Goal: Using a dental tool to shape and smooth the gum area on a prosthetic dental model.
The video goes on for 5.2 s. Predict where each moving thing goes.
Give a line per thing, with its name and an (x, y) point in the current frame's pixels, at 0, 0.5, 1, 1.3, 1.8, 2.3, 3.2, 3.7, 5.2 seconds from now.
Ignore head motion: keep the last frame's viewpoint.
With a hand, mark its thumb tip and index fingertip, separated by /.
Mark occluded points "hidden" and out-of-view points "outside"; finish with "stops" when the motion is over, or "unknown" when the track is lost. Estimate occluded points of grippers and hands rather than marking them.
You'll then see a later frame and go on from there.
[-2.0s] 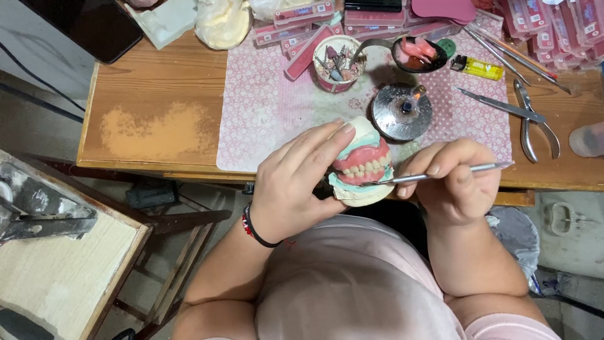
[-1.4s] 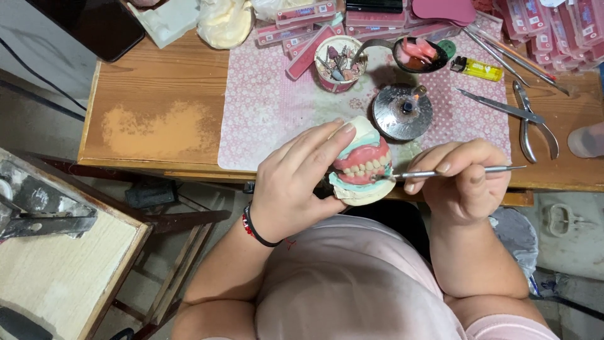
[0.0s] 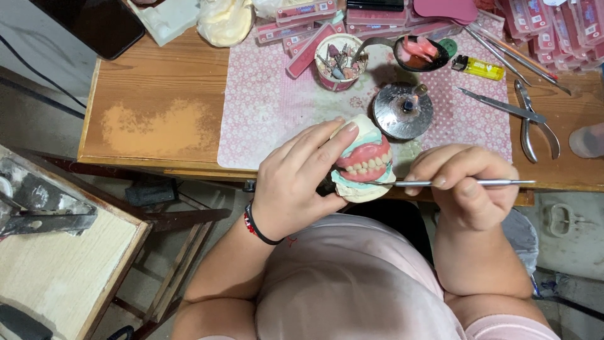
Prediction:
denture model on hinged articulator: (361, 160) (361, 159) (363, 161) (364, 162) (365, 161) (364, 156) (352, 154) (353, 156) (297, 68)
double-ended metal wax carving tool: (453, 183) (457, 178) (463, 163) (455, 171) (432, 201) (397, 216) (404, 164) (411, 157) (475, 121)
left hand: (347, 175)/(352, 131) (352, 174)/(350, 131) (352, 177)/(352, 133) (349, 177)/(353, 134) (361, 178)/(354, 132) (344, 172)/(357, 132) (341, 168)/(329, 122) (292, 164)/(326, 113) (308, 83)/(323, 43)
right hand: (460, 183)/(439, 182) (465, 177)/(447, 176) (476, 161)/(462, 161) (468, 168)/(449, 170) (424, 205)/(404, 195) (388, 228)/(377, 208) (368, 207)/(396, 160) (367, 203)/(407, 160) (477, 122)/(477, 91)

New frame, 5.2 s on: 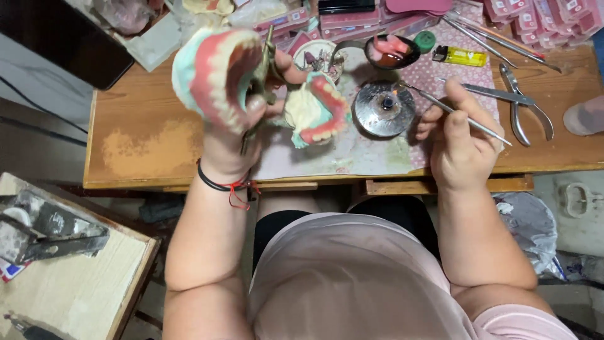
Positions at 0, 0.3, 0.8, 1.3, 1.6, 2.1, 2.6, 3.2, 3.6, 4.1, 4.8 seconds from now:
denture model on hinged articulator: (260, 87) (280, 56) (291, 80) (292, 102) (301, 113) (301, 105) (296, 97) (290, 89) (292, 85) (296, 89) (296, 92)
double-ended metal wax carving tool: (455, 113) (464, 99) (463, 72) (456, 100) (451, 117) (431, 139) (433, 142) (452, 102) stops
left hand: (268, 101)/(286, 59) (257, 63)/(296, 20) (259, 81)/(293, 40) (254, 71)/(295, 40) (259, 66)/(297, 37) (258, 73)/(295, 43) (262, 70)/(298, 41) (268, 68)/(305, 42) (248, 93)/(303, 43) (247, 97)/(296, 45) (245, 93)/(297, 46)
right hand: (456, 115)/(454, 83) (485, 93)/(460, 91) (469, 63)/(453, 65) (467, 97)/(453, 95) (468, 114)/(450, 114) (436, 139)/(423, 136) (438, 141)/(425, 141) (459, 90)/(448, 95) (461, 89)/(448, 96) stops

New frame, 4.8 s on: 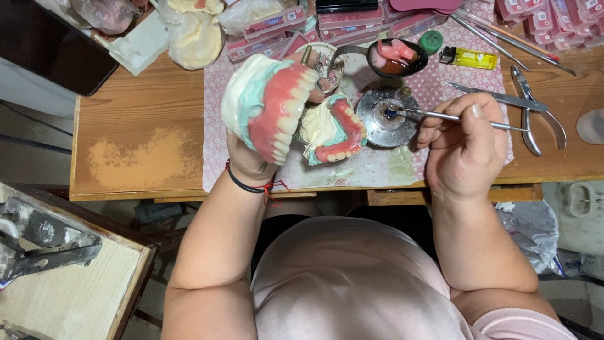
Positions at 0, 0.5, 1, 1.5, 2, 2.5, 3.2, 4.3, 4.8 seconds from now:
denture model on hinged articulator: (288, 110) (290, 111) (292, 113) (295, 111) (297, 109) (298, 105) (299, 103) (291, 104) (301, 100)
double-ended metal wax carving tool: (458, 119) (457, 119) (459, 143) (427, 166) (424, 176) (427, 176) (434, 171) (420, 175) (381, 192)
left hand: (232, 115)/(289, 59) (231, 112)/(288, 61) (228, 106)/(287, 61) (230, 102)/(286, 61) (226, 102)/(284, 64) (228, 96)/(287, 60) (228, 94)/(286, 63) (229, 86)/(286, 59) (232, 93)/(289, 68)
right hand: (470, 108)/(454, 115) (468, 108)/(453, 115) (470, 135)/(454, 134) (433, 168)/(417, 161) (430, 173)/(414, 170) (426, 175)/(416, 168) (436, 169)/(426, 162) (422, 176)/(408, 168) (375, 215)/(368, 190)

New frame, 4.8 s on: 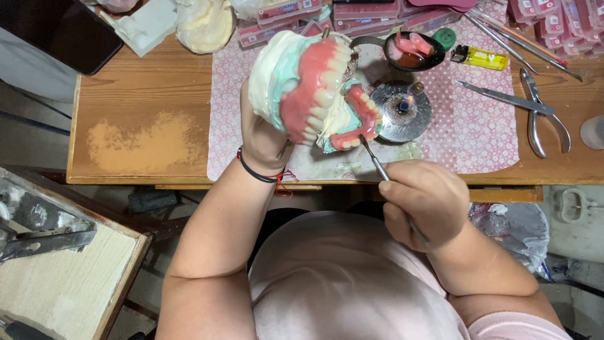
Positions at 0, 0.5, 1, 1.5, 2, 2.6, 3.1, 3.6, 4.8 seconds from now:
denture model on hinged articulator: (311, 93) (303, 83) (295, 85) (295, 82) (296, 80) (293, 92) (298, 83) (297, 80) (291, 71)
double-ended metal wax carving tool: (393, 189) (381, 189) (391, 193) (393, 195) (393, 194) (438, 179) (439, 162) (427, 183) (415, 194)
left hand: (243, 81)/(301, 59) (251, 73)/(316, 62) (309, 67)/(309, 75) (329, 76)/(311, 100) (286, 65)/(314, 33) (325, 65)/(330, 68) (281, 85)/(327, 60) (278, 81)/(316, 28) (271, 61)/(290, 30)
right hand: (386, 212)/(379, 187) (375, 205)/(372, 186) (390, 214)/(384, 192) (392, 213)/(388, 195) (394, 213)/(389, 193) (453, 200)/(429, 179) (465, 163)/(440, 158) (446, 192)/(426, 183) (415, 211)/(410, 187)

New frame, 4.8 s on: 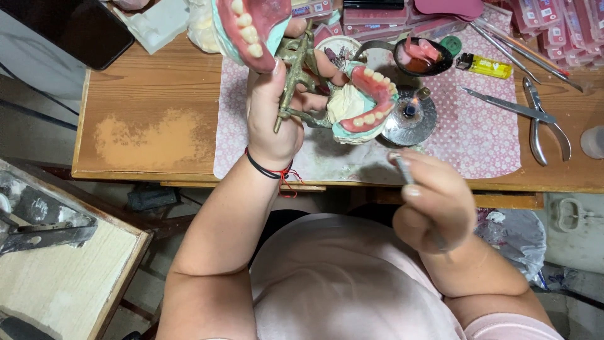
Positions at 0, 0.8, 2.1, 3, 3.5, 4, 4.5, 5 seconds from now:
denture model on hinged articulator: (297, 71) (301, 82) (349, 90) (335, 88) (338, 83) stops
double-ended metal wax carving tool: (415, 194) (484, 118) (447, 145) (431, 174) (519, 101) (498, 85) (434, 160) (440, 171)
left hand: (279, 60)/(297, 31) (247, 67)/(317, 38) (336, 80)/(364, 53) (336, 81)/(357, 60) (331, 82)/(353, 56) (330, 80)/(353, 54) (332, 78)/(353, 60) (331, 76)/(351, 63)
right hand: (415, 211)/(410, 187) (507, 106)/(474, 111) (471, 137)/(446, 142) (441, 171)/(423, 170) (532, 93)/(502, 93) (514, 74)/(488, 78) (450, 154)/(428, 157) (448, 170)/(430, 166)

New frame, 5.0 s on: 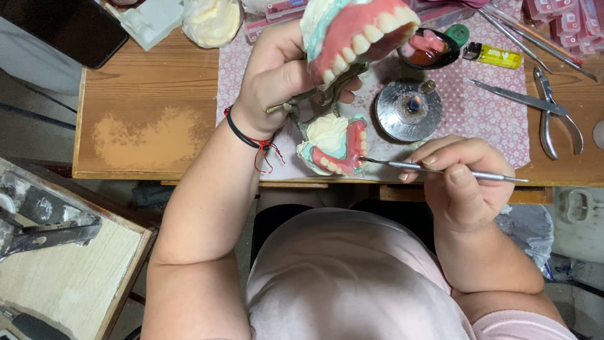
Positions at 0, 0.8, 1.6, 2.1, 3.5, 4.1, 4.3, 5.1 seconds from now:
double-ended metal wax carving tool: (444, 170) (447, 173) (438, 159) (444, 159) (482, 112) (507, 78) (509, 78) (429, 161)
left hand: (327, 74)/(349, 59) (320, 74)/(351, 47) (309, 72)/(350, 43) (306, 69)/(348, 42) (327, 78)/(352, 51) (324, 72)/(346, 12) (326, 74)/(351, 24) (320, 72)/(351, 23)
right hand: (451, 169)/(433, 164) (452, 172)/(432, 168) (451, 157)/(435, 155) (456, 157)/(441, 156) (503, 100)/(478, 107) (524, 66)/(497, 69) (521, 67)/(498, 69) (440, 159)/(423, 158)

